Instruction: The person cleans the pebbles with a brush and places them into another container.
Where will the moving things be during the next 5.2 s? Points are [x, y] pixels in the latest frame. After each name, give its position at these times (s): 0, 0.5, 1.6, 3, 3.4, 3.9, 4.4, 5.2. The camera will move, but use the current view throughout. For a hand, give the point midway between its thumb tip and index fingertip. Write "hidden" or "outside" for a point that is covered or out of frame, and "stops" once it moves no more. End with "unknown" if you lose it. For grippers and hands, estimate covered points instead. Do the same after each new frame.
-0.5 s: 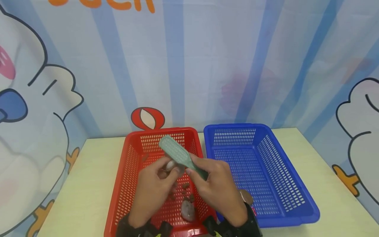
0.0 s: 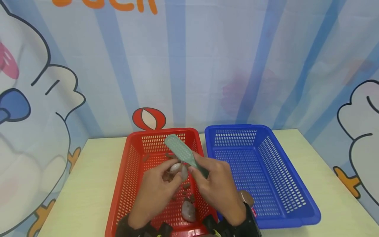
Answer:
green scrub brush: [186, 155] [191, 152] [194, 151] [184, 156] [182, 153] [181, 157] [186, 151] [189, 152]
smooth light gray pebble: [179, 171] [177, 170] [167, 154] [168, 163] [172, 166] [165, 163] [180, 169] [167, 165]
left hand: [185, 162] [181, 162] [168, 147] [176, 155] [179, 160] [174, 157] [184, 163] [174, 159]

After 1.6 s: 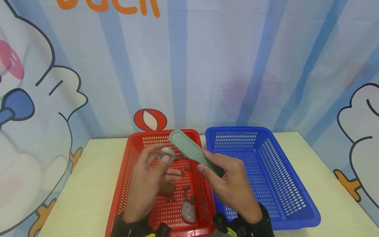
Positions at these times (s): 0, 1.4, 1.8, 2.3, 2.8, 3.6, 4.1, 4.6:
green scrub brush: [194, 151] [184, 157] [182, 154] [182, 157] [187, 152] [189, 153] [182, 159] [182, 163]
smooth light gray pebble: [168, 154] [169, 164] [172, 167] [166, 163] [180, 170] [167, 166] [168, 168] [162, 167]
left hand: [169, 148] [177, 155] [179, 161] [175, 158] [184, 163] [174, 160] [177, 161] [172, 156]
right hand: [197, 155] [189, 158] [187, 156] [186, 157] [191, 154] [193, 157] [189, 159] [189, 162]

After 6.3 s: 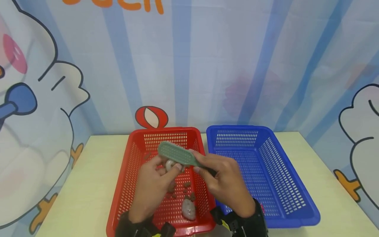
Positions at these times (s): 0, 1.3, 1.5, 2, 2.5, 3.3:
green scrub brush: [185, 157] [185, 154] [186, 153] [183, 158] [189, 149] [183, 155]
smooth light gray pebble: [172, 165] [174, 164] [174, 163] [169, 164] [176, 163] [166, 157]
left hand: [182, 155] [181, 159] [181, 159] [179, 155] [182, 157] [171, 147]

